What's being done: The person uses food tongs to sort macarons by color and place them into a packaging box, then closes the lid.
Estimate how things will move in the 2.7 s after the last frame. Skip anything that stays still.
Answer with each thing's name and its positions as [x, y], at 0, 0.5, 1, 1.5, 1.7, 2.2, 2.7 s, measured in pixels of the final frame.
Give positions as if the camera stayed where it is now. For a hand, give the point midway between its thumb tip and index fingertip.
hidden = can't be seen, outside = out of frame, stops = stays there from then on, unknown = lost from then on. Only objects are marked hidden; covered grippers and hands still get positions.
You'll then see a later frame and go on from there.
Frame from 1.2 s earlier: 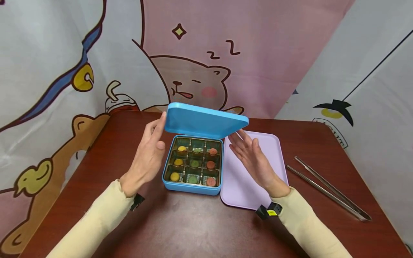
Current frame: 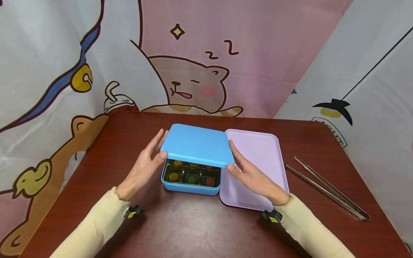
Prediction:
blue square box lid: [197, 145] [196, 155] [194, 159] [193, 161] [194, 161] [193, 162] hidden
left hand: [169, 139] [174, 157] [174, 164] stops
right hand: [233, 152] [229, 166] [224, 172] [221, 173] stops

